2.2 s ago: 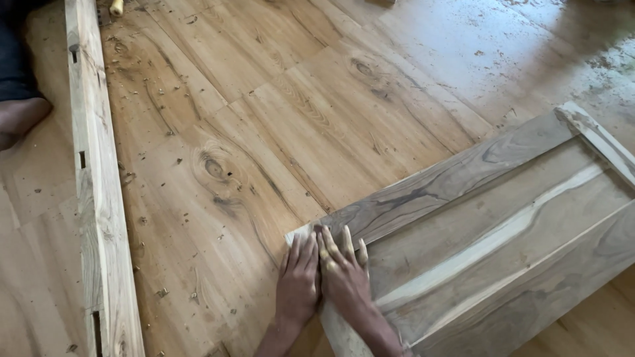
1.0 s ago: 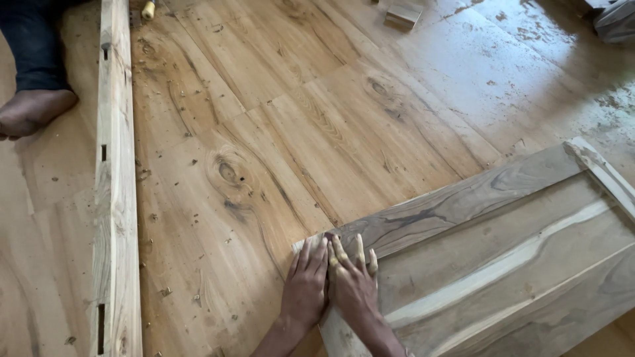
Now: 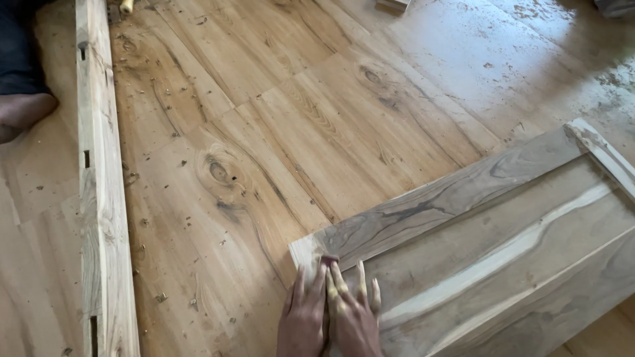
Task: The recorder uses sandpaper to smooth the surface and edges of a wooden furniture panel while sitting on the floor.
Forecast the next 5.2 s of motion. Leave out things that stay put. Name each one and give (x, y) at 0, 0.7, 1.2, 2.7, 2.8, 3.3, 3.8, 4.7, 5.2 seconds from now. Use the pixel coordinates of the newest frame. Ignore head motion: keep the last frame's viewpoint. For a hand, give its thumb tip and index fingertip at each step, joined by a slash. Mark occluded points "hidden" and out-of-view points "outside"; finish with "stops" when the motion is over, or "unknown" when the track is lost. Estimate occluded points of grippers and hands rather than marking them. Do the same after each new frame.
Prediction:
small reddish-brown piece of sandpaper: (328, 261) (330, 272) (330, 270) (323, 230) (324, 227) (333, 229) (328, 264) (334, 280) (339, 231)
left hand: (319, 307)/(323, 275) (326, 307)/(324, 277) (322, 307)/(325, 277) (321, 269)/(324, 252) (321, 259)/(323, 243) (326, 266)/(330, 242) (325, 305)/(326, 281) (330, 332)/(330, 303) (326, 267)/(334, 245)
right hand: (335, 300)/(330, 269) (333, 301)/(330, 276) (334, 301)/(332, 275) (331, 269)/(328, 246) (330, 262)/(326, 238) (330, 268)/(331, 243) (330, 304)/(329, 278) (344, 332)/(335, 299) (333, 276)/(339, 244)

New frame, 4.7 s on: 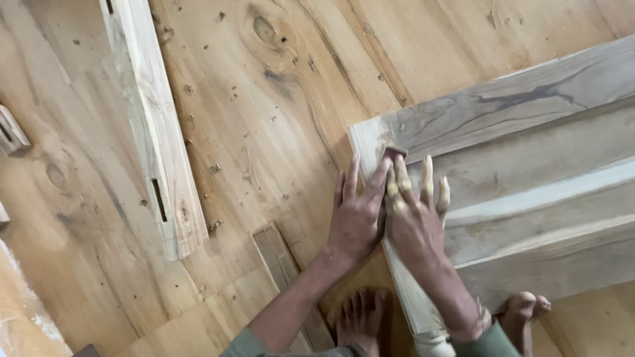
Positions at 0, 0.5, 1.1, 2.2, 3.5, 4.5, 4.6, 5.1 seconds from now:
small reddish-brown piece of sandpaper: (394, 155) (411, 95) (424, 87) (432, 92) (391, 101) (393, 129) (395, 97) (388, 129)
left hand: (380, 207)/(385, 179) (386, 139)/(401, 113) (403, 125)/(412, 109) (406, 143)/(418, 113) (374, 134)/(382, 103) (382, 172)/(386, 141) (381, 140)/(387, 112) (372, 171)/(379, 141)
right hand: (395, 208)/(391, 175) (392, 150)/(407, 112) (406, 127)/(414, 103) (413, 151)/(420, 114) (387, 139)/(388, 126) (387, 175)/(389, 153) (389, 148)/(392, 124) (379, 177)/(383, 149)

